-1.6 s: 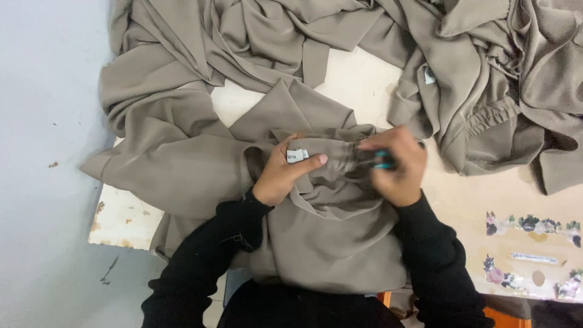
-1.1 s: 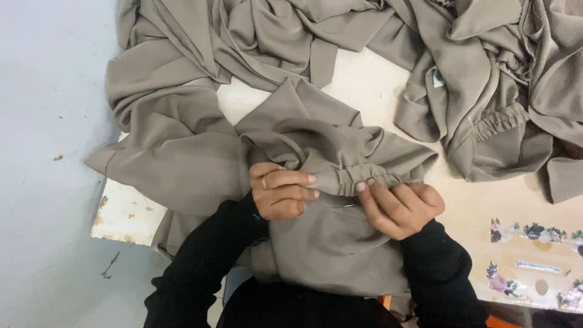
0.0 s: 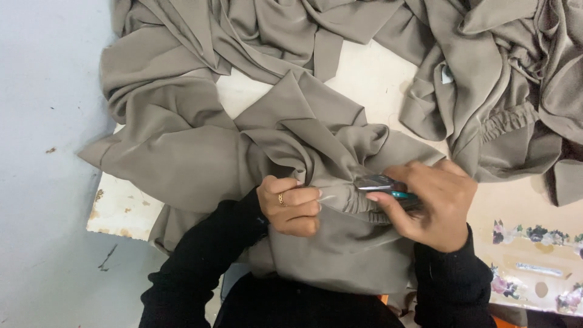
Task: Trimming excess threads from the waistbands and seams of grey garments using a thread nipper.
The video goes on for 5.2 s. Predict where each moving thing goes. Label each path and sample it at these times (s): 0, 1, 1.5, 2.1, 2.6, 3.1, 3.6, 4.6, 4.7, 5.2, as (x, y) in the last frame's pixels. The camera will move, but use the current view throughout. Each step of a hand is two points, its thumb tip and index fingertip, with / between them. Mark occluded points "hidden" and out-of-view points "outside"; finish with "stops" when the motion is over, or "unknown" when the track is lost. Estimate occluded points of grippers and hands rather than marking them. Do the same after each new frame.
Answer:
teal-handled thread nipper: (386, 189) (437, 167) (365, 188) (440, 171) (374, 173) (382, 173) (376, 174) (463, 133) (444, 137) (350, 182)
grey trousers with elastic waistband: (326, 200) (326, 202) (323, 204) (318, 201) (317, 204) (317, 207) (318, 207) (338, 203) (336, 202) (314, 189)
left hand: (316, 215)/(301, 221) (319, 148)/(314, 152) (326, 147)/(341, 140) (304, 168)/(313, 106) (310, 182)/(318, 114) (315, 177)/(338, 130) (319, 176)/(337, 127) (332, 189)/(349, 173) (326, 182)/(343, 156) (288, 140)/(263, 101)
right hand: (370, 193)/(382, 180) (408, 157)/(415, 137) (363, 176)/(347, 169) (411, 145)/(412, 161) (345, 164)/(350, 155) (364, 162)/(363, 169) (360, 162)/(354, 166) (455, 139)/(447, 110) (438, 138)/(435, 105) (357, 172)/(349, 167)

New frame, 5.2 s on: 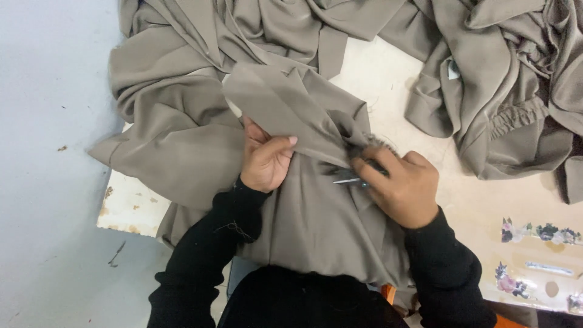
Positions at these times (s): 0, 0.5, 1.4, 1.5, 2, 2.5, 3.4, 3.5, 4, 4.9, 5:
teal-handled thread nipper: (355, 179) (404, 143) (350, 135) (364, 128) (405, 136) (404, 137) (417, 192) (406, 178) (436, 164) (390, 183) (417, 175)
grey trousers with elastic waistband: (319, 187) (323, 190) (309, 192) (306, 194) (322, 213) (329, 228) (325, 229) (330, 224) (340, 225) (335, 216) (335, 213)
left hand: (292, 138)/(267, 99) (310, 154)/(286, 112) (250, 129)/(221, 103) (257, 116)/(232, 100) (349, 178)/(345, 150) (348, 210)/(344, 199) (342, 178)/(346, 166) (348, 188)/(351, 170) (358, 191)/(340, 202) (350, 180)/(345, 174) (347, 178)/(343, 174)
right hand: (362, 170)/(353, 164) (373, 135)/(373, 136) (331, 135)/(332, 121) (337, 126)/(338, 114) (377, 126)/(374, 123) (375, 126)/(373, 127) (366, 196)/(372, 146) (367, 173)/(367, 159) (414, 144)/(401, 147) (368, 178)/(365, 171) (385, 162)/(383, 160)

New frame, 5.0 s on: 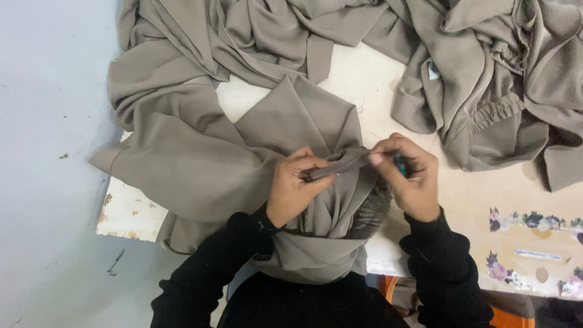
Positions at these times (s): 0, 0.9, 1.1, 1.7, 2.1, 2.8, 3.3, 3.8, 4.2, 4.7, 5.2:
teal-handled thread nipper: (400, 164) (375, 175) (381, 156) (385, 150) (383, 169) (384, 176) (377, 175) (468, 115) (402, 129) outside (477, 77)
grey trousers with elastic waistband: (326, 205) (327, 202) (326, 203) (327, 212) (322, 212) (322, 211) (322, 211) (325, 211) (339, 220) (322, 124) (299, 131)
left hand: (336, 172)/(332, 168) (328, 164)/(330, 161) (339, 170)/(329, 173) (339, 190)/(344, 181) (336, 182)/(343, 168) (332, 183)/(342, 169) (333, 185)/(341, 169) (331, 183)/(343, 169) (351, 211)/(350, 199) (252, 84)/(266, 13) unknown
right hand: (370, 154)/(369, 152) (359, 168)/(368, 164) (345, 171)/(370, 127) (364, 153)/(364, 155) (361, 171)/(370, 155) (369, 176)/(382, 167) (361, 175)/(370, 168) (446, 107)/(443, 122) (378, 126)/(373, 119) outside (446, 71)/(452, 51)

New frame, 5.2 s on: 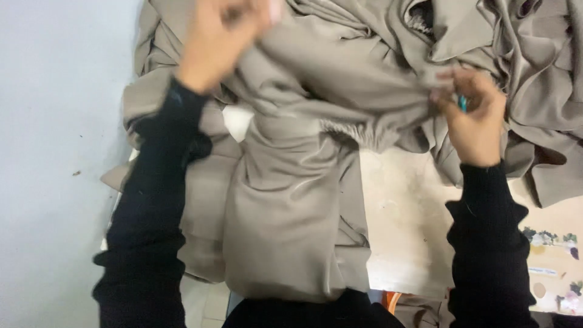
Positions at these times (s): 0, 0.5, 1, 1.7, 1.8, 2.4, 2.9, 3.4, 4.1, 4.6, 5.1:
teal-handled thread nipper: (461, 102) (437, 136) (395, 161) (382, 159) (380, 150) (371, 128) (362, 149) (355, 191) (337, 200) (349, 212) (376, 196)
grey trousers with elastic waistband: (301, 150) (309, 182) (317, 189) (309, 194) (312, 194) (304, 181) (306, 191) (310, 192) (309, 199) (310, 201) (314, 203)
right hand: (433, 97)/(437, 80) (418, 131)/(428, 128) (367, 145)/(365, 147) (367, 155)/(370, 119) (365, 156)/(365, 130) (363, 131)/(366, 116) (364, 147)/(372, 136) (356, 176)/(350, 171) (349, 192)/(343, 186) (357, 191)/(359, 200) (354, 194)/(362, 171)

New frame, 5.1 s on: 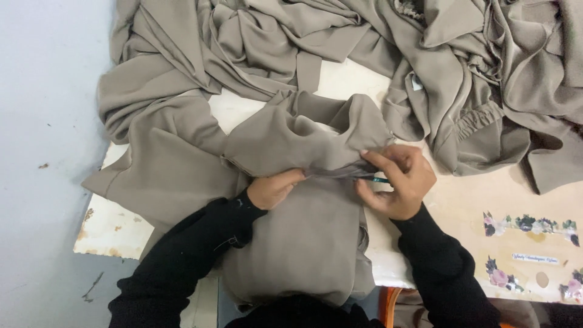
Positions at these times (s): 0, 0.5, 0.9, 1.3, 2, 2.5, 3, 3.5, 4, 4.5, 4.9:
teal-handled thread nipper: (374, 179) (369, 177) (344, 195) (357, 212) (355, 167) (350, 169) (352, 172) (361, 200) (377, 164) (358, 173) (360, 193)
left hand: (300, 170)/(312, 163) (300, 158)/(309, 160) (316, 158)/(329, 156) (321, 170)/(329, 164) (319, 169)/(326, 169) (319, 170)/(328, 165) (319, 169)/(326, 175) (324, 171)/(331, 180) (311, 168)/(320, 164) (309, 173)/(319, 165) (304, 161)/(323, 159)
right hand: (351, 178)/(360, 153) (363, 167)/(359, 161) (361, 170)/(349, 179) (349, 188)/(350, 176) (355, 165)/(358, 155) (350, 165)/(352, 159) (353, 169)/(355, 162) (355, 188)/(339, 180) (360, 169)/(369, 154) (353, 173)/(360, 167) (367, 177)/(354, 168)

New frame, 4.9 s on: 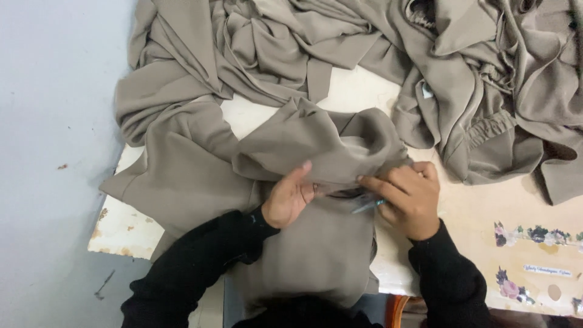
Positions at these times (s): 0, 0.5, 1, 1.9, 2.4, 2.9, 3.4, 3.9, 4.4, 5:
teal-handled thread nipper: (368, 203) (348, 223) (348, 239) (341, 231) (336, 227) (367, 209) hidden hidden hidden (397, 186)
grey trousers with elastic waistband: (319, 200) (315, 204) (314, 185) (318, 181) (318, 181) (315, 195) (315, 200) stops
left hand: (312, 170)/(331, 168) (317, 172)/(334, 182) (326, 190)/(342, 186) (321, 181)/(340, 175) (325, 180)/(345, 178) (314, 166)/(330, 163) (315, 170)/(331, 165) (318, 170)/(334, 170) (314, 167)/(325, 174) (294, 144)/(312, 149)
right hand: (375, 187)/(362, 178) (346, 214)/(340, 186) (336, 212)/(334, 203) (351, 186)/(356, 178) (338, 203)/(337, 194) (338, 205)/(351, 183) (350, 183)/(346, 179) (355, 192)/(350, 186) (355, 190)/(348, 187) (412, 161)/(401, 158)

